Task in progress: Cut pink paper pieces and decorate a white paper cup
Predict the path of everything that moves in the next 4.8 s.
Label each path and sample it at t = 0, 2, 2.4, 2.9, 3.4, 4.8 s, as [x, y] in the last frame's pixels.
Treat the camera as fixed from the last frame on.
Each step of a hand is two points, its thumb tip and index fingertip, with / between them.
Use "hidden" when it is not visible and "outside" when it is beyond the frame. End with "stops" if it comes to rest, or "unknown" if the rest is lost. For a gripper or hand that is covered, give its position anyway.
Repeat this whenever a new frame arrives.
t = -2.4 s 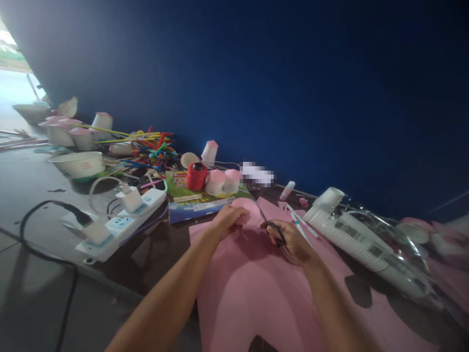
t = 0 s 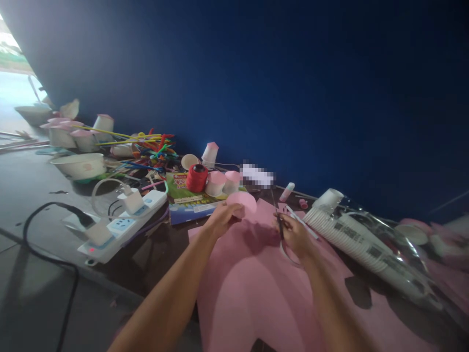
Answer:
black-handled scissors: [278, 217] [278, 232] [283, 229] stops
round pink paper cutout: [242, 204] [254, 217] [251, 211] [250, 211] [250, 211] hidden
small pink paper sheet with curved notch: hidden hidden hidden [267, 259] [267, 259] [287, 231]
left hand: [245, 206]/[242, 203] [247, 212]/[247, 201] [245, 208]/[243, 197] [240, 207]/[241, 196] [241, 205]/[240, 195] [260, 214]/[274, 210]
right hand: [273, 221]/[270, 218] [275, 215]/[270, 209] [280, 219]/[278, 211] [288, 247]/[282, 242] [249, 277]/[248, 246] [310, 189]/[311, 182]

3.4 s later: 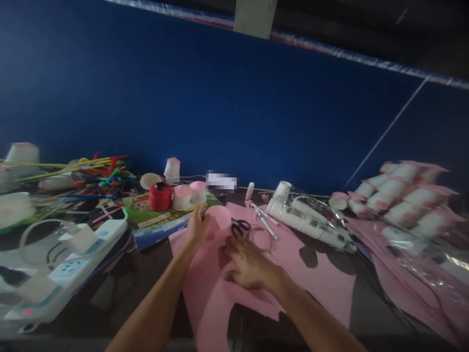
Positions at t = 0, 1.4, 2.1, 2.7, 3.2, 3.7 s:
small pink paper sheet with curved notch: [236, 256] [246, 227] [234, 212] [213, 204] stops
left hand: [209, 214]/[207, 205] [221, 219]/[236, 212] [220, 217]/[220, 216] [220, 214]/[218, 220] [218, 215]/[216, 216] [212, 211]/[212, 209]
right hand: [224, 279]/[220, 251] [259, 189]/[259, 183] [249, 209]/[249, 209] [257, 205]/[254, 207] [268, 222]/[263, 223] [240, 222]/[241, 220]

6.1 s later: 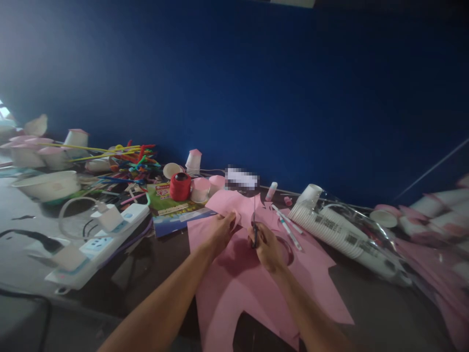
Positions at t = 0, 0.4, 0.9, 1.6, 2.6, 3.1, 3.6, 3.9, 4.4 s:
black-handled scissors: [255, 229] [255, 229] [254, 229] [253, 232] [253, 233] [261, 233] [268, 226] [290, 218] [273, 226]
small pink paper sheet with curved notch: [234, 205] [235, 206] [233, 205] [228, 201] [227, 205] [230, 211] [245, 223] [262, 213] [254, 207]
left hand: [238, 209]/[231, 222] [240, 210]/[232, 221] [241, 209]/[235, 219] [236, 207]/[228, 223] [234, 209]/[224, 219] [230, 212]/[219, 219] [244, 227]/[242, 227] [251, 228]/[259, 230] [252, 222]/[245, 224]
right hand: [249, 229]/[250, 238] [250, 226]/[251, 239] [249, 230]/[248, 235] [249, 231]/[246, 230] [247, 235]/[246, 236] [256, 232]/[254, 234] [258, 224]/[261, 217] [275, 216]/[281, 212] [264, 218]/[270, 213]

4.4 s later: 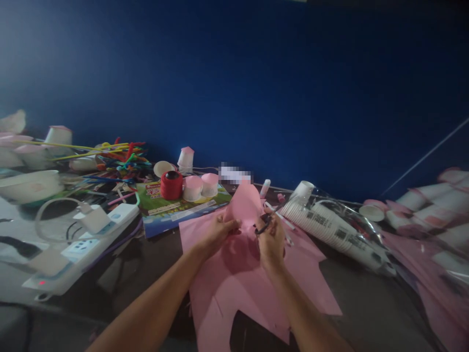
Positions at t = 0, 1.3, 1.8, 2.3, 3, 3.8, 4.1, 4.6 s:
black-handled scissors: [265, 224] [289, 218] [277, 217] [260, 227] [254, 231] stops
small pink paper sheet with curved notch: [246, 205] [262, 221] [238, 206] [219, 194] [230, 200] [238, 200] stops
left hand: [245, 221]/[237, 222] [249, 245]/[262, 225] unknown
right hand: [256, 216]/[263, 211] [281, 211]/[292, 212] [272, 213]/[276, 209] [251, 231]/[251, 227] [247, 235]/[245, 231] [247, 231]/[244, 231] stops

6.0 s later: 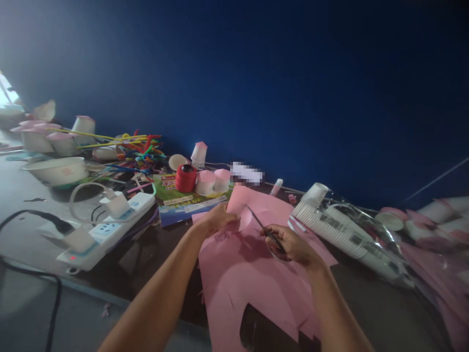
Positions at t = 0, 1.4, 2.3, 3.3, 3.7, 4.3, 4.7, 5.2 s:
black-handled scissors: [267, 233] [258, 225] [260, 224] [261, 224] [262, 224] [261, 224] [264, 227] [264, 228]
small pink paper sheet with curved notch: [254, 208] [245, 199] [250, 202] [251, 203] [251, 202] [250, 202] [248, 203] [246, 205]
left hand: [242, 218]/[240, 215] [241, 203]/[238, 216] [246, 209]/[244, 220] stops
right hand: [262, 238]/[263, 238] [253, 228]/[249, 226] [254, 224]/[251, 225] [255, 224]/[254, 229] [256, 225]/[253, 228] [255, 225]/[252, 228] [259, 227]/[256, 230] [258, 232]/[257, 233]

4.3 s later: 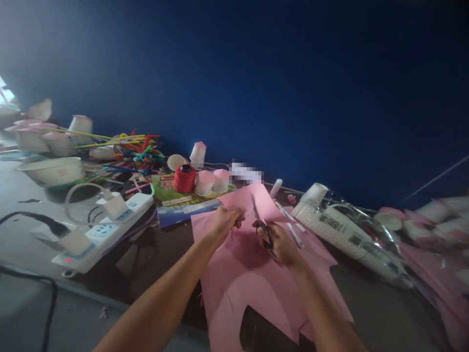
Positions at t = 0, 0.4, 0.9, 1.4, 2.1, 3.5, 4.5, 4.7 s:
left hand: [244, 209]/[241, 220] [245, 210]/[237, 217] [243, 211]/[235, 214] [242, 204]/[236, 209] [243, 206]/[238, 210] [250, 214]/[246, 214] [250, 215]/[243, 218] [249, 215]/[243, 218]
right hand: [254, 226]/[252, 229] [258, 228]/[255, 231] [258, 233]/[256, 234] [264, 227]/[258, 230] [257, 227]/[249, 228] stops

